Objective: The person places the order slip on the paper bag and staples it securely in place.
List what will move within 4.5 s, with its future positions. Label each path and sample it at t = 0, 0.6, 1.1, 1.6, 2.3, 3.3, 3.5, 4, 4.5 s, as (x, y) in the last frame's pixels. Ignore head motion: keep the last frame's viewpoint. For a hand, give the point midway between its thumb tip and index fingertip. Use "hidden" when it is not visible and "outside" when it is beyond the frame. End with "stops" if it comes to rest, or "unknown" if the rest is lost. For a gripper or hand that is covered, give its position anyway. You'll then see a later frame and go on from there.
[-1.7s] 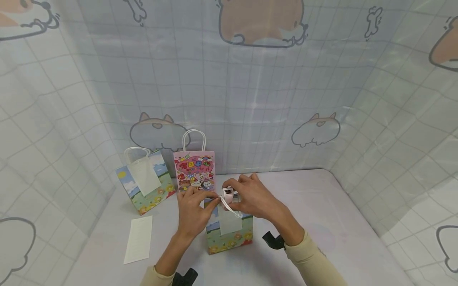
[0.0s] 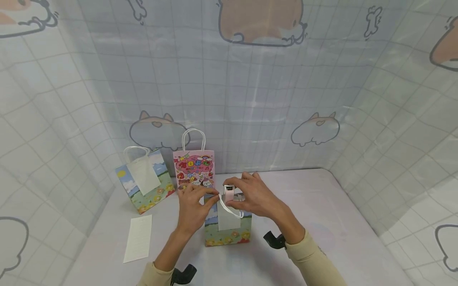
left hand: (212, 197) (217, 200) (217, 201) (217, 201) (218, 202) (219, 203) stops
right hand: (219, 197) (219, 197) (219, 197) (219, 201) (225, 205) (224, 206) stops

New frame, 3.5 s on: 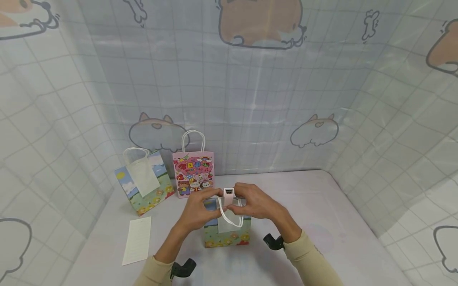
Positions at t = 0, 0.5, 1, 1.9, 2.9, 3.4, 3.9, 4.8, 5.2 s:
small pink stapler: (229, 197) (228, 198) (230, 199) (232, 198) (262, 188) (266, 216) (271, 222) (276, 225) (276, 224)
left hand: (219, 204) (218, 205) (219, 207) (208, 207) (203, 208) stops
right hand: (224, 207) (222, 208) (223, 210) (224, 208) (253, 196) (263, 224) (269, 231) (273, 226) (272, 227)

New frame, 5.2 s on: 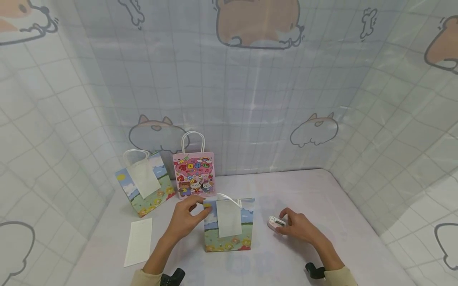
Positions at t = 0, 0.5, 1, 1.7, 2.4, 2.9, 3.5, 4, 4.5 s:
blue-green landscape paper bag: (228, 226) (228, 227) (228, 226) (235, 215) (236, 205) (241, 196) (250, 189) (255, 185) (257, 184)
white order slip: (229, 218) (228, 219) (228, 218) (235, 208) (237, 196) (243, 188) (251, 182) (257, 177) (259, 176)
left hand: (202, 209) (200, 212) (201, 210) (208, 200) (211, 189) (218, 181) (227, 175) (233, 172) (236, 170)
right hand: (273, 226) (274, 225) (278, 216) (281, 216) (278, 216) (279, 218) stops

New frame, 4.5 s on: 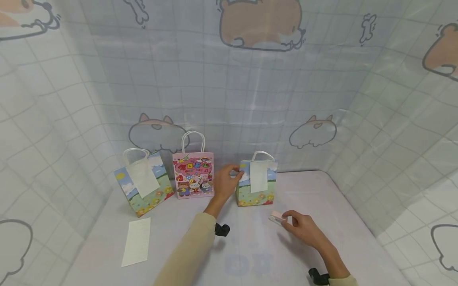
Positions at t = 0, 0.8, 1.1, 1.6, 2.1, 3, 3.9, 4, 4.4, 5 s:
left hand: (236, 171) (234, 172) (226, 178) (209, 190) (187, 202) (143, 219) (118, 229) (118, 229) (120, 229) (123, 229)
right hand: (277, 222) (276, 223) (272, 222) (263, 216) (249, 210) (221, 193) (209, 175) (209, 172) (207, 167) (204, 168)

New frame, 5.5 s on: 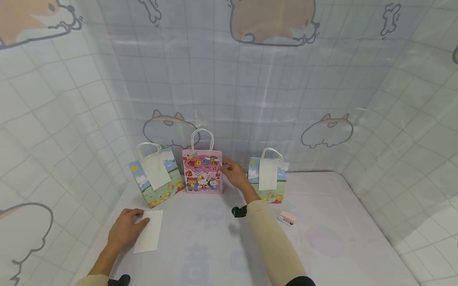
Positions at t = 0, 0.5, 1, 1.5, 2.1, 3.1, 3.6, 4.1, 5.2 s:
pink cartoon paper bag: (203, 172) (204, 173) (207, 180) (215, 192) (227, 205) (238, 220) stops
white order slip: (149, 231) (154, 236) (168, 233) (196, 220) (225, 218) (234, 218) (236, 215) stops
left hand: (137, 219) (145, 223) (167, 215) (186, 210) (212, 209) (222, 213) (223, 210) (222, 207) (222, 205)
right hand: (213, 166) (215, 168) (218, 174) (227, 187) (239, 199) (253, 215) (253, 216) (253, 217) (243, 202)

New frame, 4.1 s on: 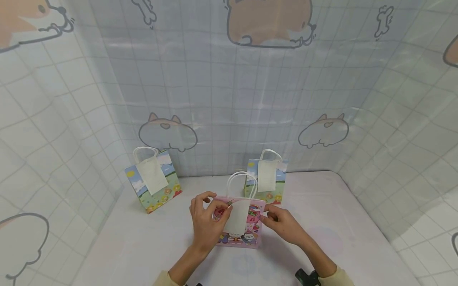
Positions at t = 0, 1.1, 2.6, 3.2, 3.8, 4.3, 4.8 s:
left hand: (222, 211) (223, 209) (223, 202) stops
right hand: (253, 219) (243, 205) (242, 206) (244, 205) (272, 202) (281, 212) (282, 218)

